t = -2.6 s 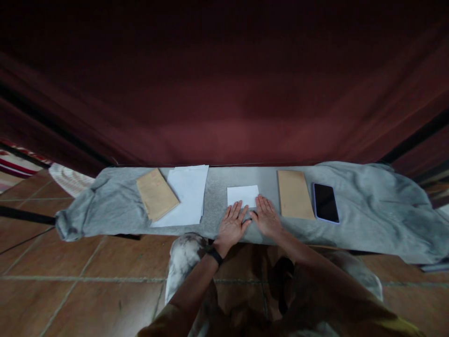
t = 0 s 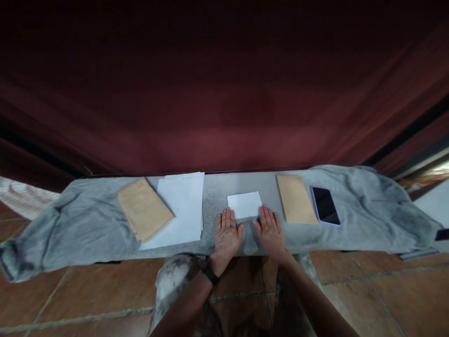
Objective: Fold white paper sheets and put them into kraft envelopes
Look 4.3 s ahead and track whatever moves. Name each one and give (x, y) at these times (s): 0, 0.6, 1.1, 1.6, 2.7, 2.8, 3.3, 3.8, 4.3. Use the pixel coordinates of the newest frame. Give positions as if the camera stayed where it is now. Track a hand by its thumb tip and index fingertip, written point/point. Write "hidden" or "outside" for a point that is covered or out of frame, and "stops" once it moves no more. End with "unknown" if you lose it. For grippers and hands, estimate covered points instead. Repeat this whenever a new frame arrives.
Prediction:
left hand: (240, 226)/(232, 212) (238, 211)/(238, 199) (239, 210)/(230, 198) (240, 211)/(236, 198) (243, 215)/(239, 201) (246, 222)/(247, 206) (243, 219)/(237, 205) (231, 203)/(232, 195) (232, 204)/(235, 204)
right hand: (256, 224)/(260, 209) (242, 208)/(241, 197) (249, 206)/(255, 194) (250, 206)/(250, 195) (255, 210)/(257, 197) (249, 216)/(248, 203) (254, 220)/(256, 206) (252, 221)/(252, 208) (252, 223)/(252, 208)

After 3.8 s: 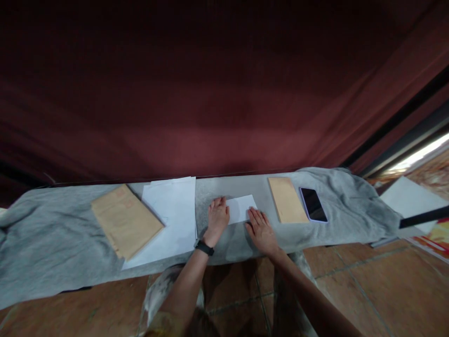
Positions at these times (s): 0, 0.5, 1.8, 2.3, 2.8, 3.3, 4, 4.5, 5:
left hand: (226, 207)/(226, 200) (227, 209)/(229, 209) unknown
right hand: (248, 225)/(247, 211) (248, 227)/(247, 212) (250, 199)/(248, 192) (240, 220)/(238, 208) (244, 221)/(243, 207) (250, 220)/(253, 207) (240, 208)/(239, 200) (243, 209)/(247, 198) (248, 210)/(254, 198)

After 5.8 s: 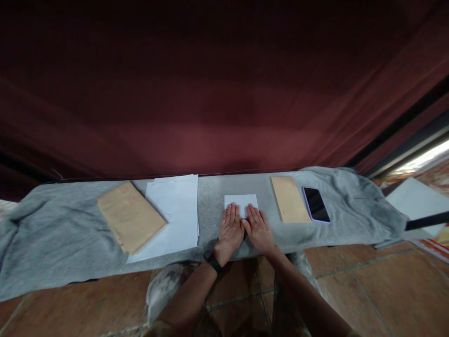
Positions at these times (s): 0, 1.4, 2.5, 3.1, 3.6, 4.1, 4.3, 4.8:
left hand: (239, 223)/(238, 207) (238, 209)/(235, 197) (234, 212)/(224, 199) (234, 214)/(232, 203) (234, 214)/(231, 202) (232, 211)/(233, 199) (240, 209)/(237, 197) (235, 211)/(227, 198)
right hand: (244, 223)/(246, 209) (245, 208)/(247, 197) (250, 208)/(254, 196) (250, 208)/(254, 197) (250, 208)/(254, 197) (238, 210)/(235, 200) (240, 213)/(237, 200) (249, 209)/(252, 197)

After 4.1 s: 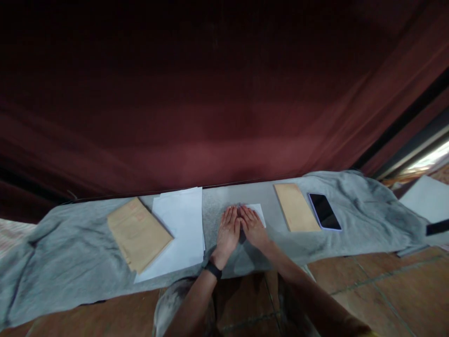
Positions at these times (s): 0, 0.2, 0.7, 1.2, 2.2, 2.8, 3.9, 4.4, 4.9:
folded white paper sheet: (248, 215) (246, 214) (245, 216) (246, 214) (246, 215) (247, 216) (246, 220) (250, 226) (249, 225)
left hand: (237, 222)/(238, 209) (245, 219)/(242, 208) (241, 222)/(232, 209) (243, 227)/(242, 212) (243, 229)/(235, 215) (240, 235)/(234, 222) (233, 227)/(235, 227) (233, 232)/(233, 228) (251, 231)/(246, 218)
right hand: (243, 221)/(240, 211) (246, 223)/(242, 210) (254, 219)/(257, 207) (251, 224)/(251, 210) (253, 228)/(257, 214) (255, 229)/(259, 214) (257, 231)/(255, 217) (253, 236)/(252, 222) (257, 231)/(254, 220)

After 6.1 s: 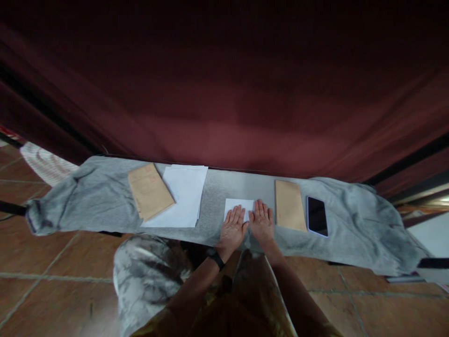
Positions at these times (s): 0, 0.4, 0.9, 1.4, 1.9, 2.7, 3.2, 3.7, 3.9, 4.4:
left hand: (246, 223)/(245, 210) (240, 227)/(243, 212) (236, 226)/(235, 212) (238, 216)/(235, 203) (235, 214)/(233, 201) (231, 214)/(226, 202) (242, 224)/(242, 211) (236, 226)/(237, 212) (232, 227)/(232, 212) (237, 216)/(238, 203)
right hand: (253, 214)/(256, 202) (245, 226)/(243, 213) (248, 231)/(251, 215) (249, 230)/(251, 215) (241, 217)/(242, 204) (246, 214)/(253, 202) (248, 215)/(252, 203) (243, 224)/(243, 212) (248, 225)/(251, 212) (248, 225)/(252, 212)

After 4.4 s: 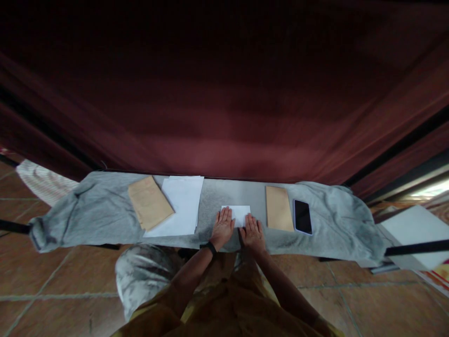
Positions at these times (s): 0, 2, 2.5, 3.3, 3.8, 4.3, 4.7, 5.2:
left hand: (233, 221)/(232, 210) (222, 226)/(231, 218) (223, 226)/(231, 218) (221, 227)/(232, 219) (231, 218)/(230, 206) (228, 219)/(224, 206) (230, 227)/(230, 214) (225, 229)/(223, 216)

